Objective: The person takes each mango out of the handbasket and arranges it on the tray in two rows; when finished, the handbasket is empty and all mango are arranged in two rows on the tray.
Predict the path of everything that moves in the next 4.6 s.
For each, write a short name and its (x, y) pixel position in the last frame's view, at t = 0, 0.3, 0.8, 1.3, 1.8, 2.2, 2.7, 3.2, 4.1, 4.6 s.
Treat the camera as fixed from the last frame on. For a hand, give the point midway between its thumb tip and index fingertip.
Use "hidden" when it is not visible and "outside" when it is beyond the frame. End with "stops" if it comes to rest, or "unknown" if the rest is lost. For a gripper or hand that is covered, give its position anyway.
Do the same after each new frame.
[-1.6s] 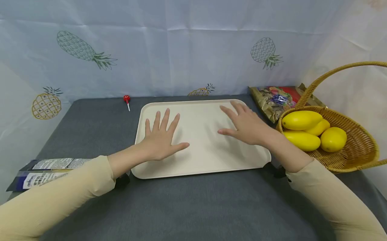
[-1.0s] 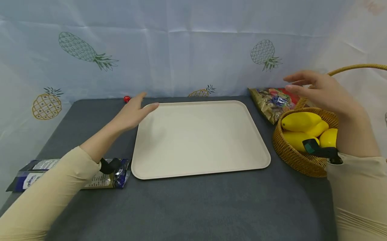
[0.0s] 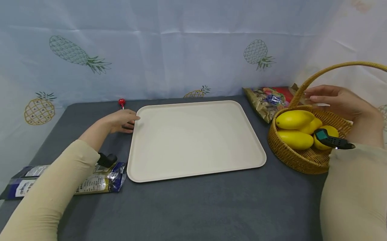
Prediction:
yellow mango: (294, 120) (294, 120) (294, 120) (294, 120) (294, 120) (295, 120) (296, 120) (300, 109) (249, 100) (210, 109)
right hand: (310, 96) (304, 102) (298, 112) (297, 115) (297, 116) (297, 116) (298, 117) (304, 107) (253, 96) (212, 106)

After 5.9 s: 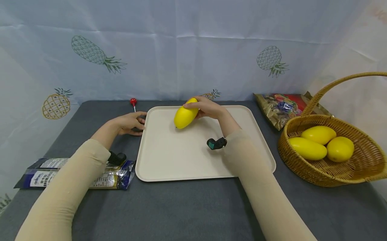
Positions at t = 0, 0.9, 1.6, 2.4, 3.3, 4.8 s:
yellow mango: (186, 114) (178, 117) (172, 117) stops
right hand: (184, 105) (175, 104) (173, 103) (177, 103) (198, 80) (328, 65)

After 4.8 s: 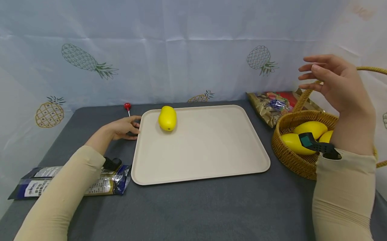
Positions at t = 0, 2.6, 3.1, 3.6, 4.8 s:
yellow mango: (327, 138) (327, 138) (330, 140) (333, 142) (295, 102)

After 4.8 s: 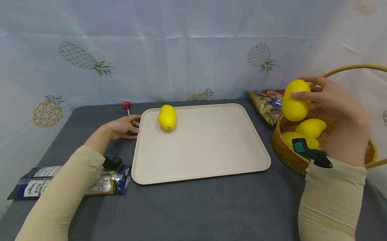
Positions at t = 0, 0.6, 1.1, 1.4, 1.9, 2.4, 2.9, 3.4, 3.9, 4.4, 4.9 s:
yellow mango: (296, 100) (252, 96) (222, 100) (208, 101) (192, 110) (190, 114) (191, 114) (193, 113) (194, 114) stops
right hand: (298, 84) (249, 80) (217, 87) (201, 91) (184, 101) (185, 104) (187, 103) (193, 105) (197, 106) stops

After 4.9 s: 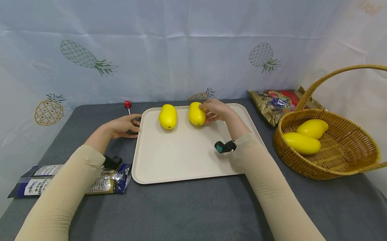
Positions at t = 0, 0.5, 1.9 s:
right hand: (199, 107) (208, 100) (281, 69)

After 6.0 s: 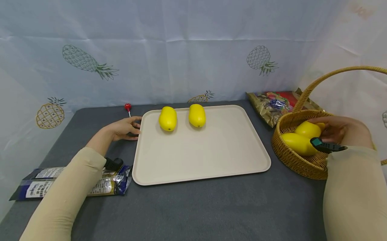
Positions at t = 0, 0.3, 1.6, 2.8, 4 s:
yellow mango: (309, 130) (315, 123) (278, 101) (210, 120) (180, 141)
right hand: (313, 124) (317, 115) (284, 89) (209, 108) (175, 130)

